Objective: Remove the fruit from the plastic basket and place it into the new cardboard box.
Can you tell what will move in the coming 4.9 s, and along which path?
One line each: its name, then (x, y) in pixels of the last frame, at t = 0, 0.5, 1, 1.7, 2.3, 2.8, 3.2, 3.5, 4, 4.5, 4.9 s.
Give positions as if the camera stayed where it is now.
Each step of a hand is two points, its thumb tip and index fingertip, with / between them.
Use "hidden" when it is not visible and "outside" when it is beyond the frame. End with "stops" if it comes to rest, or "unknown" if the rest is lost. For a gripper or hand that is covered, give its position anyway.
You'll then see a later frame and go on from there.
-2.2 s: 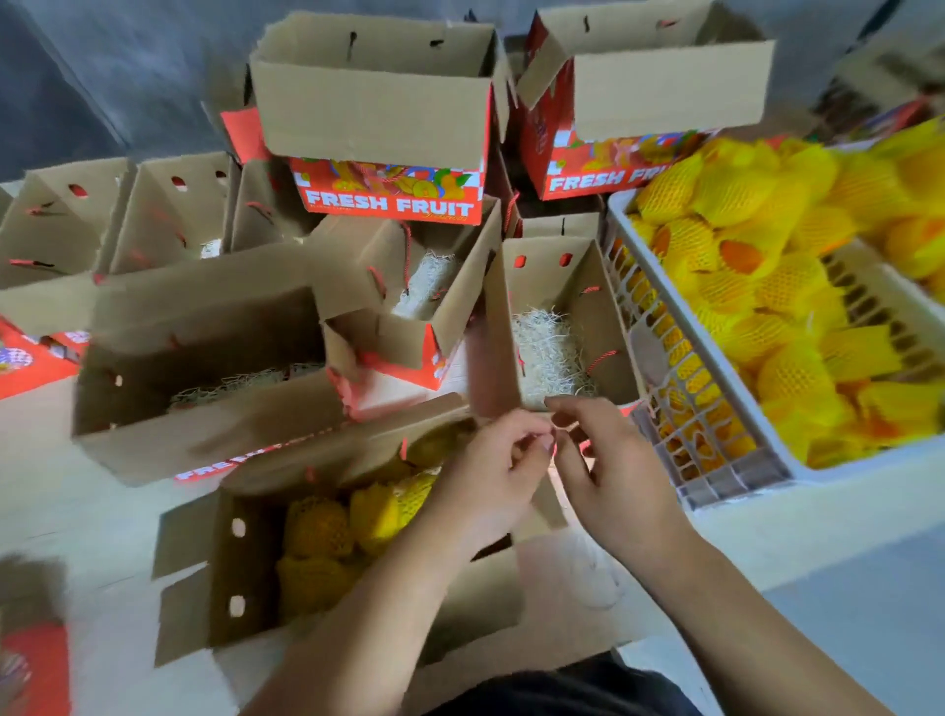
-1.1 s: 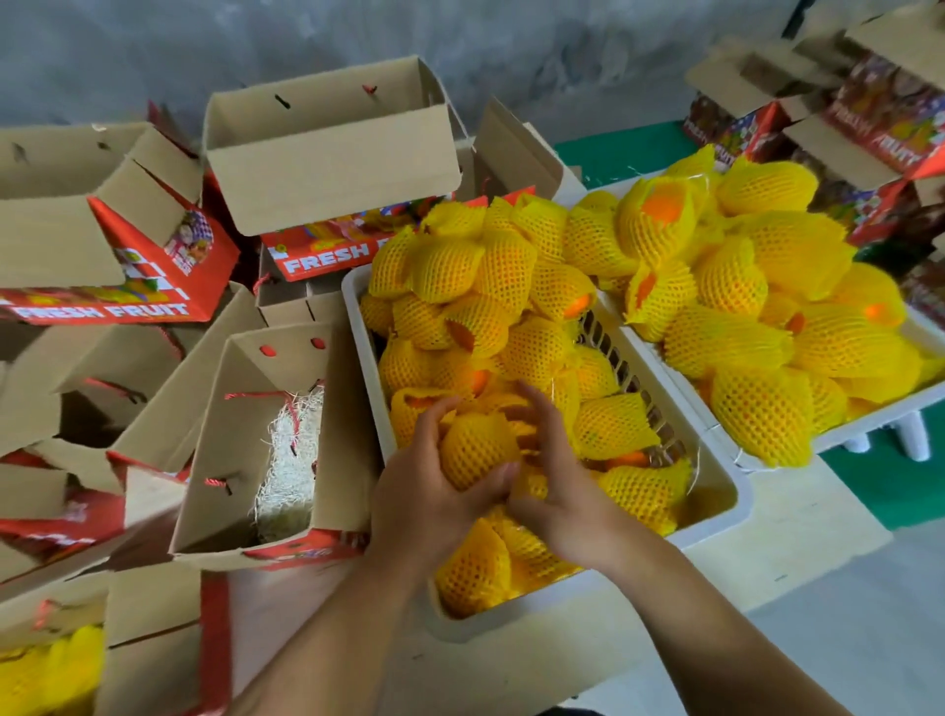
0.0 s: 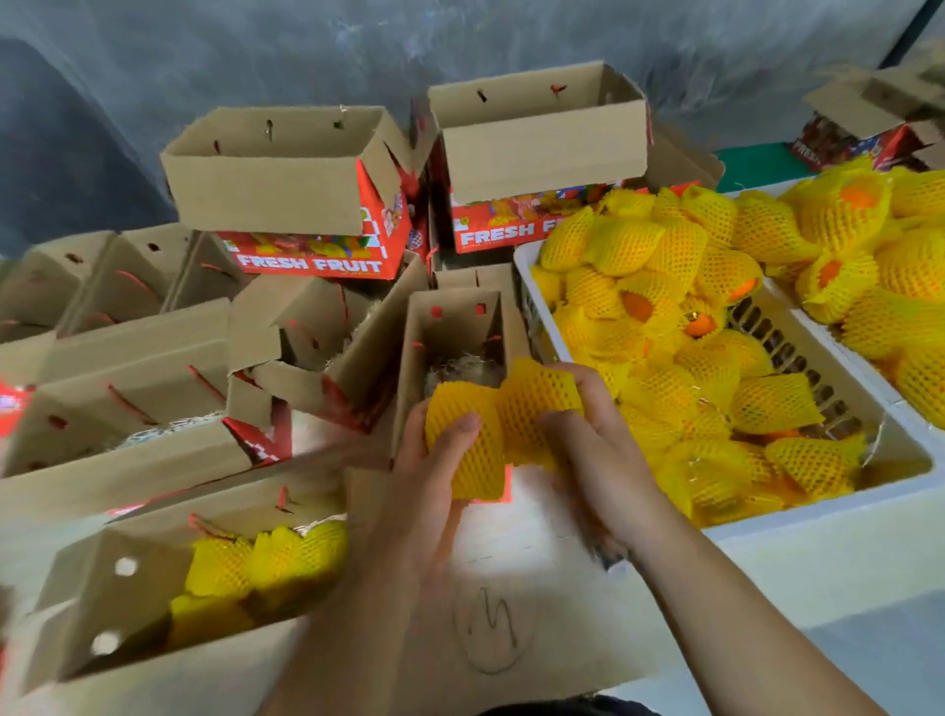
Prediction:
fruit in yellow foam net: (467, 435) (46, 575) (117, 568) (188, 578) (206, 574) hidden hidden hidden hidden hidden hidden
fruit in yellow foam net: (539, 407) (220, 539) (313, 546) (312, 555) hidden hidden hidden hidden hidden hidden hidden
fruit in yellow foam net: hidden hidden hidden hidden hidden (708, 364) (708, 364) (705, 362) (692, 367) (679, 369) (654, 358)
fruit in yellow foam net: hidden hidden hidden hidden hidden hidden hidden hidden (699, 338) (698, 360) (706, 385)
left hand: (474, 416)/(464, 394) (64, 533)/(61, 522) (155, 536)/(150, 527) (216, 547)/(226, 546) (305, 524)/(307, 533) (682, 432)/(678, 441) (681, 377)/(675, 388) (714, 371)/(653, 333) (726, 381)/(666, 347) (729, 390)/(644, 352) (669, 353)/(606, 328)
right hand: (547, 416)/(535, 374) (214, 569)/(214, 499) (267, 607)/(269, 586) (305, 580)/(326, 548) (312, 530)/(310, 511) (670, 438)/(660, 420) (643, 400)/(659, 353) (724, 362)/(707, 330) (717, 325)/(698, 321) (676, 388)/(713, 351) (723, 354)/(675, 351)

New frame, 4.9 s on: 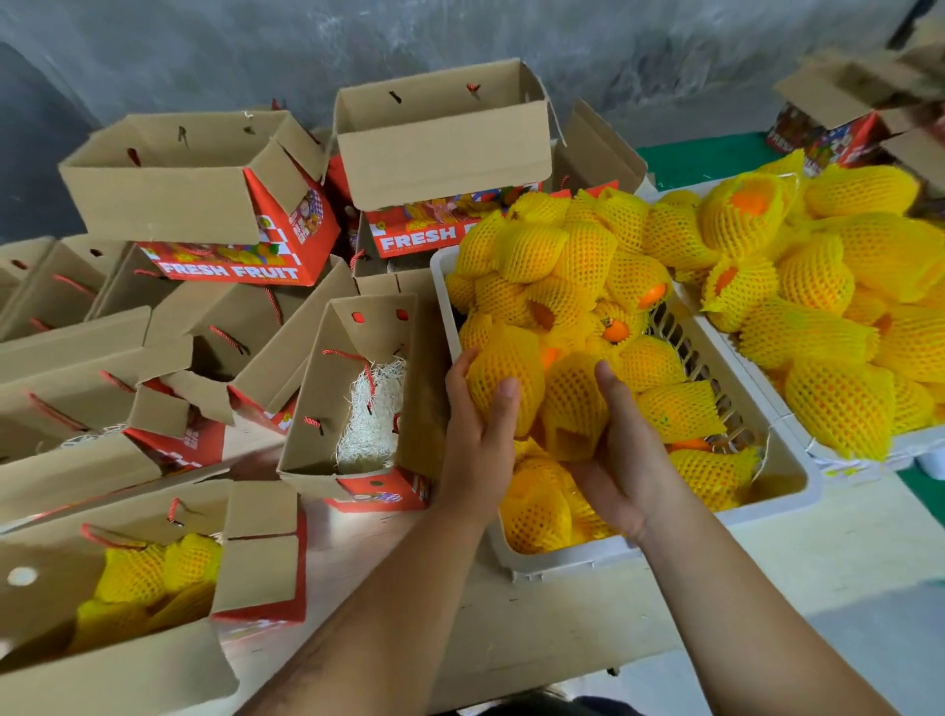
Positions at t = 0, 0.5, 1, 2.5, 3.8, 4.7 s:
fruit in yellow foam net: (506, 376) (218, 482) outside (96, 571) (113, 587) (113, 587)
fruit in yellow foam net: (573, 402) (292, 478) (63, 597) (163, 557) (180, 556) (180, 556)
fruit in yellow foam net: (492, 380) (492, 380) (492, 380) (492, 380) (492, 380) (450, 377)
left hand: (507, 374)/(475, 343) (182, 488)/(232, 466) outside (100, 599)/(128, 602) (495, 401)/(504, 383) (437, 396)/(427, 366)
right hand: (584, 371)/(552, 365) (248, 510)/(282, 441) (45, 595)/(43, 594) (181, 563)/(165, 516) (494, 403)/(493, 340) (436, 398)/(483, 326)

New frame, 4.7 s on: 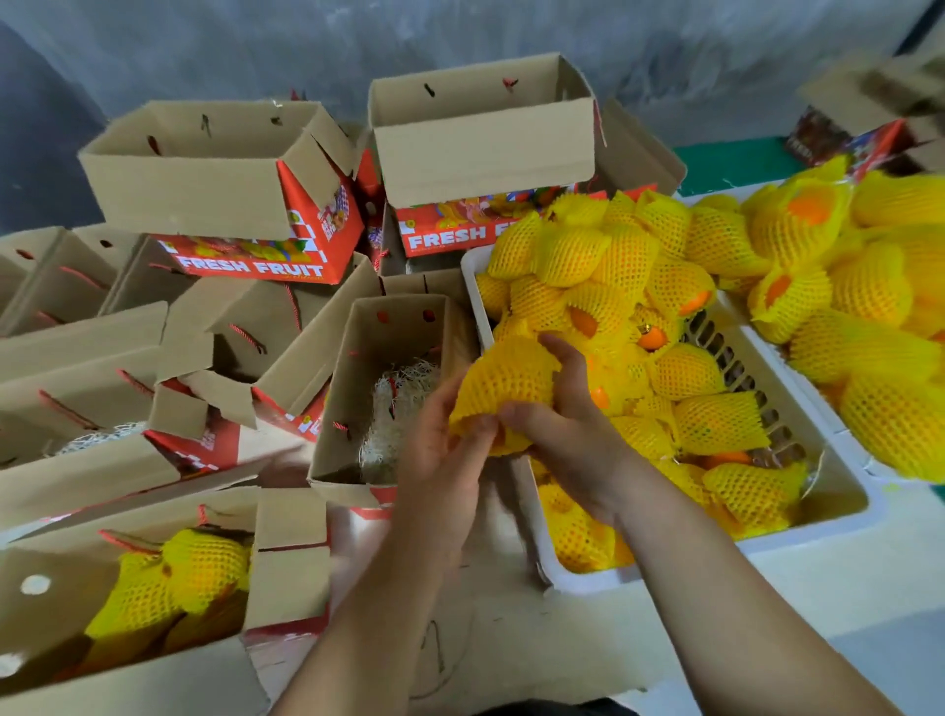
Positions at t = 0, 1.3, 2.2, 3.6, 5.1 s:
fruit in yellow foam net: (505, 387) (211, 547) hidden hidden hidden
fruit in yellow foam net: hidden hidden hidden (570, 369) (490, 383)
fruit in yellow foam net: (595, 312) (595, 312) (595, 312) (595, 312) (578, 391)
left hand: (495, 407)/(479, 374) (142, 586)/(169, 525) (227, 530)/(216, 548) (583, 426)/(544, 338) (486, 350)/(482, 350)
right hand: (498, 409)/(535, 332) (229, 530)/(230, 501) (230, 548)/(221, 513) (575, 411)/(590, 346) (563, 425)/(582, 342)

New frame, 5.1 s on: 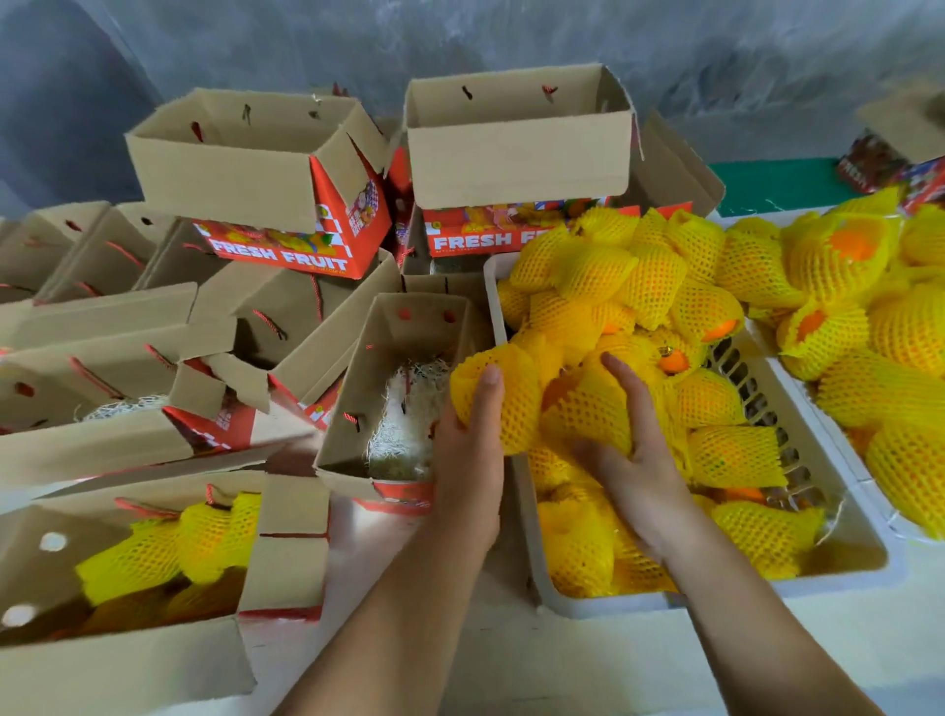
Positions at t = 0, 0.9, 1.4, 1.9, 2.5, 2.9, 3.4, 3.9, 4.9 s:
fruit in yellow foam net: (498, 396) (103, 577) (170, 540) hidden hidden hidden hidden hidden hidden
fruit in yellow foam net: (586, 413) (115, 566) (155, 569) hidden hidden hidden hidden hidden hidden
fruit in yellow foam net: (734, 456) (734, 456) (734, 456) (734, 456) (734, 456) (734, 454) (650, 447) (507, 439) (243, 532)
left hand: (495, 364)/(493, 362) (72, 623)/(116, 557) (126, 599)/(158, 574) (207, 519)/(213, 526) (590, 460)/(574, 455) (585, 442)/(577, 437) (622, 464)/(600, 429) (491, 439)/(483, 394) (164, 597)/(155, 588)
right hand: (567, 447)/(596, 363) (85, 602)/(126, 536) (152, 608)/(167, 560) (207, 539)/(200, 516) (650, 473)/(651, 437) (705, 463)/(700, 423) (641, 426)/(656, 416) (480, 450)/(499, 398) (223, 571)/(236, 550)

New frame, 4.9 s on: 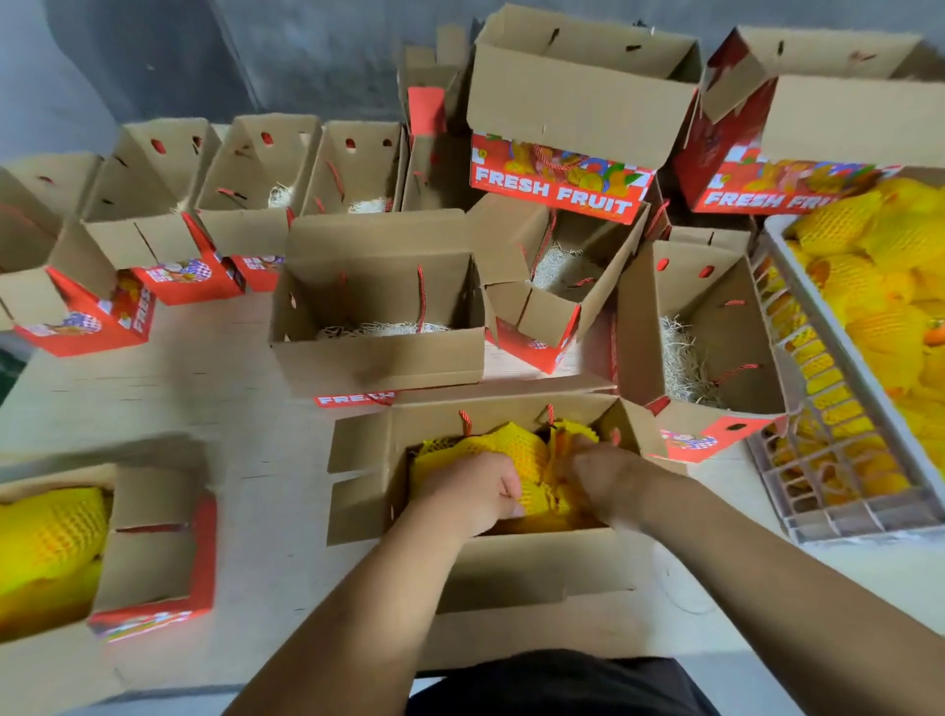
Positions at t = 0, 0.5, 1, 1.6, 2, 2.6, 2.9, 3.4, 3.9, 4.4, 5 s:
fruit in yellow foam net: outside outside outside outside outside (942, 270) (935, 284) (914, 340) (908, 332) (899, 325) (944, 375)
fruit in yellow foam net: (916, 242) (916, 242) (916, 242) (916, 242) (916, 242) (916, 242) (916, 242) (916, 242) (931, 264) (929, 272) outside
left hand: (526, 506)/(516, 498) (600, 461)/(604, 471) (653, 457)/(654, 450) (867, 391)/(862, 394) (896, 397)/(891, 405) (909, 354)/(893, 340) (938, 353)/(908, 303) (944, 364)/(896, 312) (943, 364)/(906, 307) (941, 341)/(892, 294) outside
right hand: (577, 487)/(561, 471) (609, 473)/(588, 448) (667, 522)/(635, 467) (866, 428)/(868, 427) outside (928, 277)/outside (909, 305)/outside outside/(912, 315) (931, 273)/(925, 292) (923, 275)/(919, 283) outside

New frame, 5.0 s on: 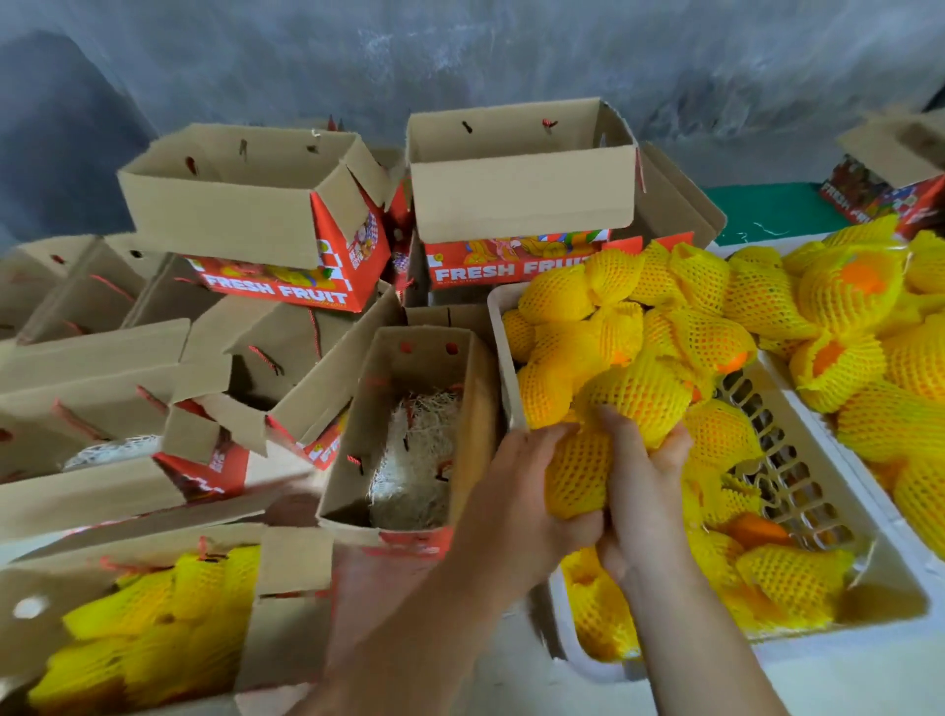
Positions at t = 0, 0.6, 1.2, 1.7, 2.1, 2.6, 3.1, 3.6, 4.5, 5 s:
fruit in yellow foam net: (577, 472) (54, 652) outside (104, 605) hidden hidden hidden hidden hidden hidden
fruit in yellow foam net: (638, 399) (68, 558) (15, 600) (87, 610) (67, 619) hidden hidden hidden hidden hidden
fruit in yellow foam net: hidden hidden hidden hidden hidden hidden (779, 293) (790, 296) (727, 312) (47, 581)
left hand: (603, 514)/(579, 422) (46, 642)/(120, 584) outside/(14, 574) (109, 632)/(120, 563) (87, 593)/(106, 558) (563, 424)/(586, 407) (678, 357)/(683, 344) (652, 378)/(647, 354) (682, 294)/(665, 295) (75, 532)/(162, 504)
right hand: (609, 408)/(639, 406) (38, 588)/(120, 519) (18, 629)/(77, 570) (64, 648)/(171, 553) (83, 616)/(126, 529) (539, 444)/(577, 366) (682, 373)/(740, 294) (732, 318)/(766, 275) (723, 287)/(708, 292) (63, 618)/(94, 560)

